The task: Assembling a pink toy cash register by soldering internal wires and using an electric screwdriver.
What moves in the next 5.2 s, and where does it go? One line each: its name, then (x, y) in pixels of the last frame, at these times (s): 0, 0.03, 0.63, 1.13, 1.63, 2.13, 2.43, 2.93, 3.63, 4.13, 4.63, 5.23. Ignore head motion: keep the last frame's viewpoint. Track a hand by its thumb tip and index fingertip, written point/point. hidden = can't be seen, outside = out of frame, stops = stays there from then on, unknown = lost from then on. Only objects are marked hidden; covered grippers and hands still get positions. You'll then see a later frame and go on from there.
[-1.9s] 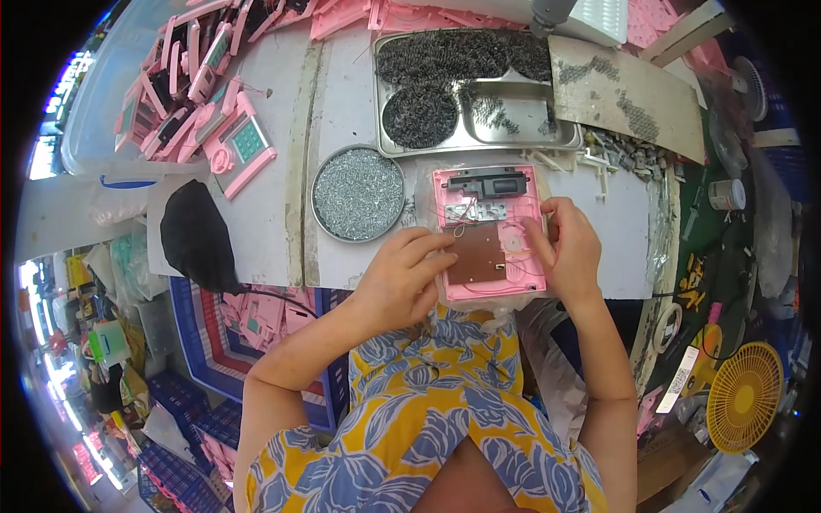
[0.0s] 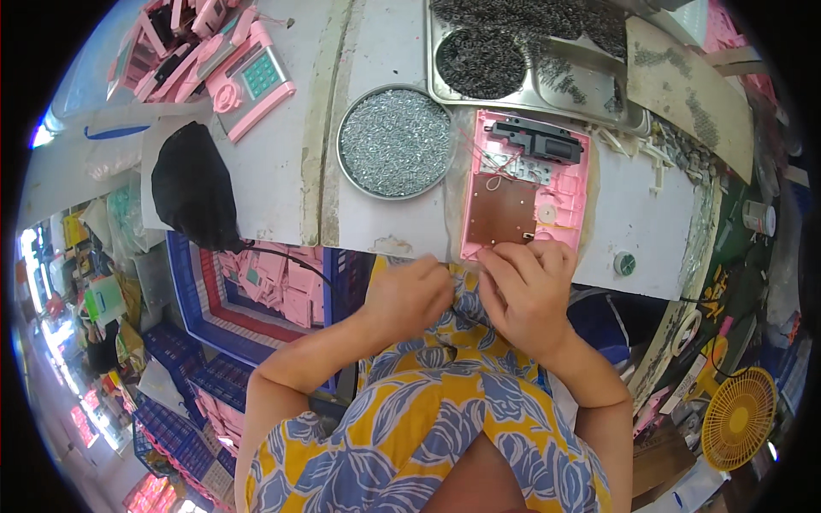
pink toy cash register panel with circuit board: (526, 192) (525, 191) (527, 196) (527, 210) (520, 195) (523, 194) (517, 195) (526, 190) stops
small round black speaker: hidden hidden hidden hidden (582, 229) (541, 241) stops
white plastic latch: hidden hidden hidden hidden hidden hidden hidden (657, 199) (660, 239) (625, 243) (557, 275) (649, 254)
left hand: (449, 287)/(438, 288) (451, 297)/(438, 297) (466, 274)/(474, 260) (465, 283)/(466, 269) (462, 270)/(463, 258) (465, 267)/(467, 255) (462, 268)/(464, 257) (431, 220)/(434, 210) (544, 74)/(540, 74) (561, 132)/(567, 123) (511, 253)/(531, 261) (560, 231)/(554, 219)
right hand: (487, 278)/(488, 257) (482, 275)/(484, 257) (692, 73)/(691, 79) unknown

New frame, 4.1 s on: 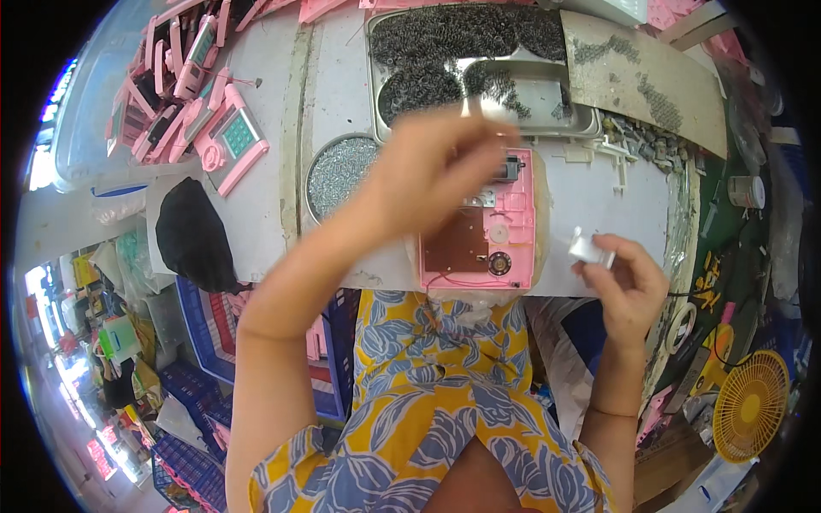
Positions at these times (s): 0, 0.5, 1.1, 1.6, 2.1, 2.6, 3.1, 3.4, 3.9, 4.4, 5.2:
white plastic latch: (590, 251) (516, 293) (615, 259) (526, 237) (512, 238) stops
small grey motor: hidden hidden hidden hidden hidden hidden (619, 194) (582, 252) (630, 229) (657, 258) (601, 268)
left hand: (496, 155)/(505, 145) (467, 277)/(490, 282) (520, 249)/(512, 238) (473, 268)/(476, 258) (479, 270)/(482, 258) (471, 276)/(489, 252) (525, 258)/(533, 230) (568, 252)/(569, 236) (632, 145)/(631, 132) (627, 72)/(618, 68) (508, 278)/(521, 267)
right hand: (587, 269)/(592, 240) (515, 309)/(519, 286) (607, 272)/(607, 248) (544, 250)/(547, 227) (526, 246)/(529, 224) (628, 181)/(628, 163) (609, 212)/(623, 187) (580, 266)/(592, 227) (632, 249)/(635, 218) (655, 274)/(659, 235) (601, 280)/(605, 253)

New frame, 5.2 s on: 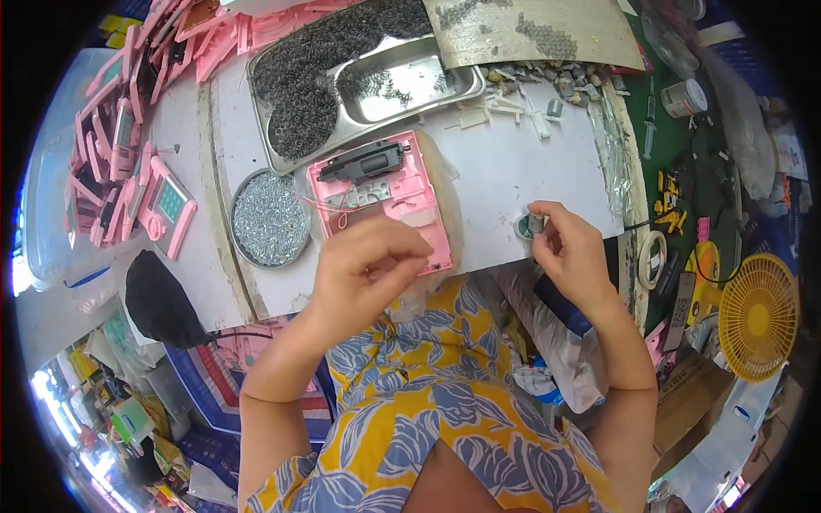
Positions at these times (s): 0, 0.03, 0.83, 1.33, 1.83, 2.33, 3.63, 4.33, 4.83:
small grey motor: (535, 223) (535, 223) (434, 265) (422, 284) (415, 283) (425, 187) (411, 185) hidden hidden
left hand: (418, 262)/(426, 247) (418, 269)/(427, 255) (422, 289)/(412, 266) (411, 292)/(401, 284) (405, 291)/(398, 282) (377, 228)/(362, 209) (348, 212)/(339, 206) (364, 236)/(342, 199) (385, 207)/(375, 192)
right hand: (540, 236)/(534, 207) (541, 235)/(534, 207) (445, 284)/(437, 240) (436, 291)/(422, 272) (428, 292)/(417, 274) (435, 204)/(423, 178) (419, 208)/(410, 188) (409, 201)/(412, 192) (415, 198)/(416, 192)

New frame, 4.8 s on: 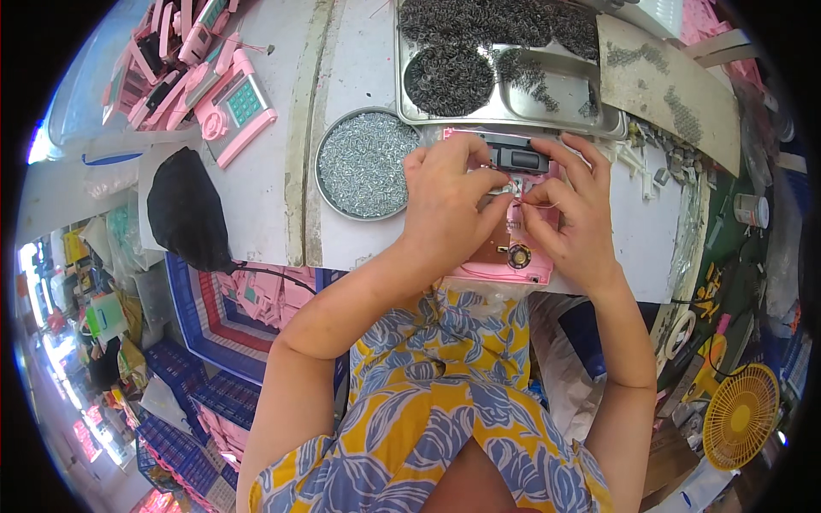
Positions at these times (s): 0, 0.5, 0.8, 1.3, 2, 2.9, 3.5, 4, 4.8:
left hand: (503, 203)/(502, 184) (508, 205)/(508, 193) (466, 219)/(468, 211) (516, 206)/(521, 188) (537, 215)/(541, 205) (533, 220)/(542, 214) (519, 198)/(520, 190) (530, 210)/(532, 200) (528, 208)/(532, 199)
right hand: (537, 207)/(543, 202) (539, 212)/(545, 207) (540, 208)/(543, 200) (548, 210)/(553, 201) (562, 218)/(566, 204) (710, 296)/(717, 282) (753, 363)/(757, 351) (626, 264)/(628, 251) (605, 262)/(611, 248)

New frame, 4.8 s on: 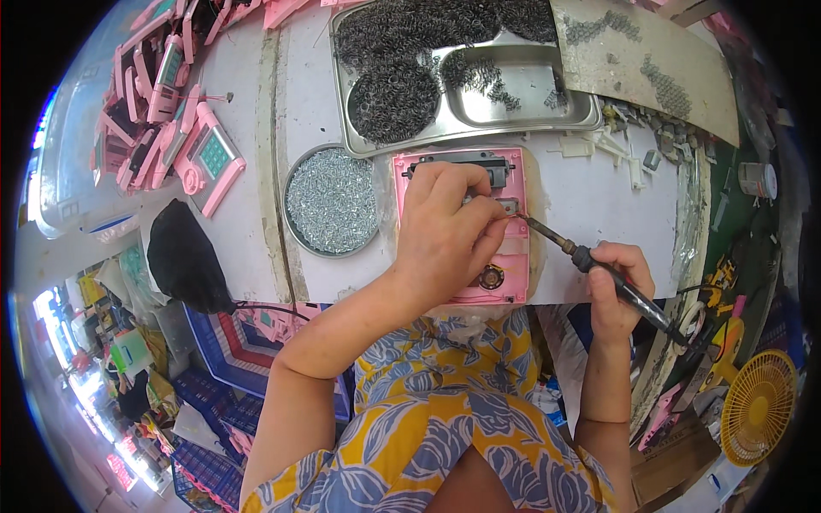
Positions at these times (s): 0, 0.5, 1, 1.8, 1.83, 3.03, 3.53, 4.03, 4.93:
black soldering iron: (599, 269) (600, 278) (606, 273) (593, 265) (593, 265) (611, 270) (598, 207) (521, 166) (519, 183)
left hand: (495, 222)/(496, 214) (495, 221)/(495, 213) (495, 221)/(496, 212) (498, 213)/(497, 208) (499, 212)/(497, 207) (478, 233)/(469, 192) (479, 209)/(474, 207) (478, 211)/(479, 211) (468, 209)/(469, 216)
right hand: (587, 270)/(594, 253) (590, 286)/(604, 267) (598, 280)/(611, 262) (580, 269)/(591, 252) (580, 268)/(591, 252) (602, 272)/(616, 253) (582, 242)/(601, 184) (495, 206)/(501, 144) (495, 211)/(503, 167)

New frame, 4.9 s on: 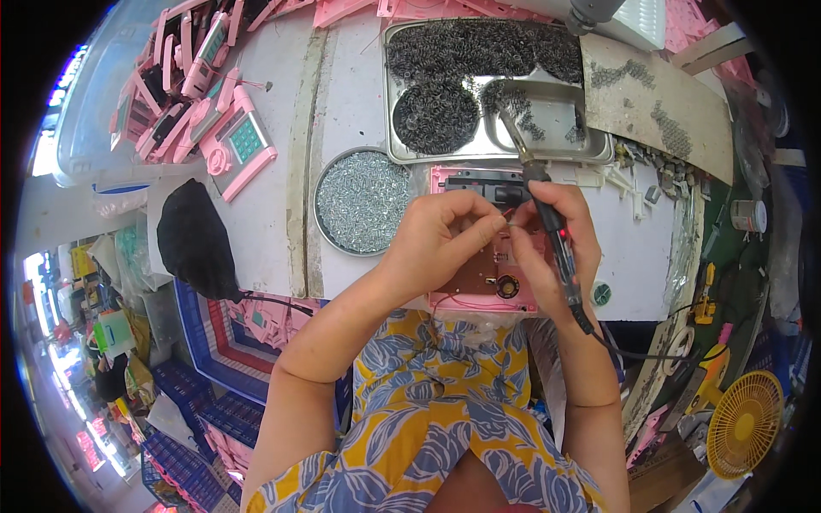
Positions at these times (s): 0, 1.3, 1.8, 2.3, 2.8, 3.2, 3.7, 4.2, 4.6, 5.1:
black soldering iron: (544, 203) (573, 263) (573, 263) (572, 255) (602, 270) (629, 277) (640, 286) (623, 278) (615, 315) (589, 319)
left hand: (494, 222)/(494, 229) (487, 215)/(474, 217) (488, 214)/(476, 217) (488, 214)/(476, 217) (487, 213)/(475, 217) (485, 210)/(474, 214) (517, 292)/(512, 277) (509, 272)/(511, 263) (506, 283)/(511, 275) (503, 281)/(511, 270)
right hand: (519, 226)/(533, 186) (563, 271)/(575, 253) (566, 271)/(576, 252) (561, 261)/(571, 242) (596, 279)/(609, 259) (629, 290)/(642, 270) (638, 295)/(651, 277) (621, 292)/(635, 271) (612, 326)/(622, 305) (582, 327)/(592, 309)

